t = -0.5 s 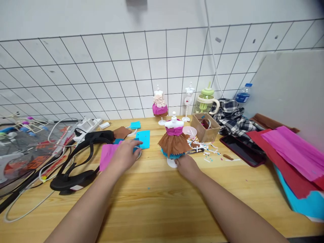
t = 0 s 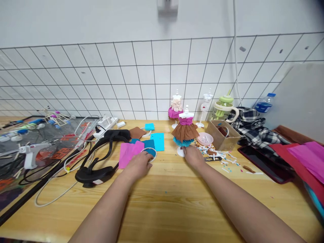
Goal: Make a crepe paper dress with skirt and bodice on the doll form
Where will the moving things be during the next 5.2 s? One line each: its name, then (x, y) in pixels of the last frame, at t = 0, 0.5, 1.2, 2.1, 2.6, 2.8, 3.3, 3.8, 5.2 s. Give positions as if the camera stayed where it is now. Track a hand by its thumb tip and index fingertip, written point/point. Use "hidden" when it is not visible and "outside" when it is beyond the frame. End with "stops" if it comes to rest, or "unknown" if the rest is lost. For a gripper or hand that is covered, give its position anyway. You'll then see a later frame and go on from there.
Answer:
small pink crepe paper sheet: (130, 154) (137, 151) (144, 147) (144, 146) (146, 146) (143, 144) (136, 138) (145, 143) (176, 154)
black thread snips: (211, 159) (211, 159) (210, 160) (214, 152) (214, 151) (214, 151) (215, 152) (215, 153) (201, 158)
thin white tape roll: (149, 154) (154, 157) (143, 147) (143, 148) (143, 145) (140, 143) (130, 137) (136, 144) hidden
dark teal crepe paper sheet: (145, 146) (145, 146) (145, 146) (145, 146) (157, 140) (154, 142) (146, 146) stops
left hand: (151, 164)/(153, 160) (154, 163)/(154, 165) (146, 151)/(145, 148) (148, 152)/(146, 152) (151, 150)/(146, 153) unknown
right hand: (183, 147)/(184, 150) (192, 147)/(188, 145) (213, 160)/(211, 161) (215, 155)/(214, 148) (215, 153)/(215, 153) (215, 152)/(214, 153) (214, 154)/(213, 154) (212, 154)/(211, 154) (190, 166)/(188, 151)

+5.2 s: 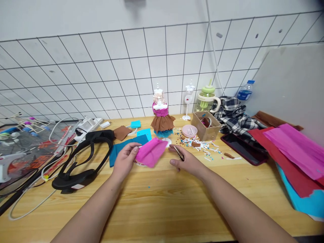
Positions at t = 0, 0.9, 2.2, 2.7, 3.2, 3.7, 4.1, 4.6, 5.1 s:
small pink crepe paper sheet: (151, 152) (172, 167) (165, 169) stops
black thread snips: (178, 153) (191, 147) (177, 162) (180, 157) (188, 158) stops
thin white tape roll: hidden hidden (134, 153) (138, 148) (157, 157) (156, 159) (155, 159) (153, 155) (122, 140)
strip of double-sided tape: hidden hidden hidden hidden hidden hidden hidden (161, 162) (168, 154)
left hand: (138, 146)/(141, 146) (136, 155)/(139, 144) (141, 156)/(138, 153) (140, 155)/(138, 158) (160, 171)/(160, 171) (161, 172)/(163, 172) (162, 171)/(162, 173) (154, 162)/(154, 166) (126, 146)/(127, 145)
right hand: (169, 162)/(169, 146) (183, 152)/(178, 139) (175, 167)/(171, 161) (182, 158)/(178, 154) (163, 168)/(163, 156) (163, 168)/(165, 166) (166, 163)/(163, 161) (168, 160)/(168, 165) (176, 154)/(177, 157)

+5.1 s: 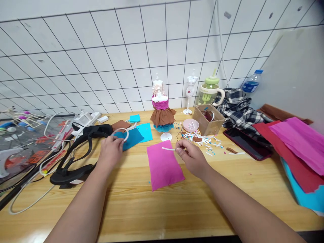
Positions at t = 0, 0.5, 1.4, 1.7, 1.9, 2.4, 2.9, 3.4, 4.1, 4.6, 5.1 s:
thin white tape roll: (120, 135) (129, 144) stops
strip of double-sided tape: (169, 149) (166, 157) (163, 153) (164, 154) (164, 157) (162, 158) (161, 158) (161, 160) (163, 163) (161, 158) (157, 157)
white tape backing strip: hidden hidden hidden hidden hidden hidden hidden hidden hidden (168, 155) (173, 151)
left hand: (125, 141)/(126, 140) (161, 157)/(160, 160) (161, 156)/(166, 155) (163, 159)/(167, 158) (163, 161)/(167, 159) (160, 159)/(161, 161) (159, 159)/(161, 161) (159, 160)/(160, 164) (160, 164)/(160, 168) (160, 159)/(160, 162) (158, 156)/(154, 158)
right hand: (177, 149)/(178, 153) (173, 155)/(175, 158) (170, 156)/(167, 154) (167, 157)/(165, 158) (168, 158)/(166, 160) (164, 160)/(162, 161) (164, 160)/(161, 159) (164, 162)/(161, 161) (167, 164)/(168, 167) (176, 154)/(176, 156) (181, 150)/(180, 151)

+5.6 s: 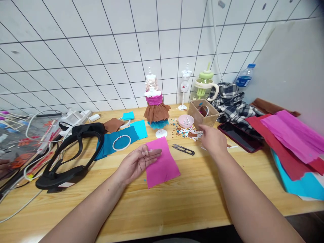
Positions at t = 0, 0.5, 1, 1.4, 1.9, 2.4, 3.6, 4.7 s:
strip of double-sided tape: (147, 153) (154, 159) (155, 163) (155, 164) (157, 154) (159, 161) (160, 164) (160, 161)
left hand: (148, 154)/(145, 154) (150, 164)/(150, 165) (150, 167)/(152, 168) (149, 168)/(149, 169) (152, 154)/(157, 151) (153, 163)/(156, 165) (158, 165)/(161, 165) (159, 162)/(162, 162)
right hand: (203, 132)/(197, 127) (164, 156)/(160, 154) (158, 163)/(156, 163) (161, 164)/(160, 165) (166, 153)/(165, 154) (169, 161)/(167, 162) (165, 162)/(164, 163) (164, 158)/(162, 160)

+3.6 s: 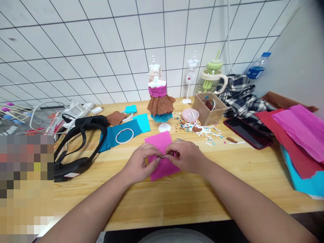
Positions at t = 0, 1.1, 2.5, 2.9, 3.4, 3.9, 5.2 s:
small pink crepe paper sheet: (163, 157) (163, 157) (163, 157) (163, 157) (169, 155) (156, 146) (155, 147)
left hand: (161, 159)/(164, 158) (162, 155)/(165, 156) (192, 158)/(187, 148) (194, 156)/(190, 147) (163, 157)/(163, 157) (159, 166)/(160, 163) (155, 162)/(156, 165)
right hand: (168, 156)/(167, 157) (167, 151)/(165, 153) (192, 137)/(191, 138) (194, 137)/(195, 139) (183, 144)/(182, 144) (168, 164)/(167, 163) (167, 159)/(168, 161)

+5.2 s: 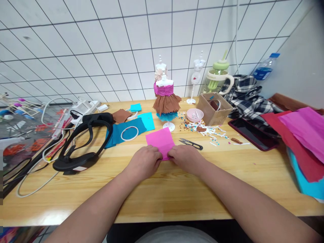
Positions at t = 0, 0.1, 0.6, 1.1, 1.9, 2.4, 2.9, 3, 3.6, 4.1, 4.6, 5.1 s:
left hand: (160, 159)/(160, 162) (159, 159)/(160, 162) (158, 158)/(161, 159) (158, 157)/(160, 160) (159, 156)/(160, 159) (158, 156)/(158, 159) (158, 155)/(159, 157) (158, 155)/(159, 157) (162, 157)/(166, 154) (167, 165)/(168, 154) (165, 168)/(164, 162) (164, 162)/(166, 161)

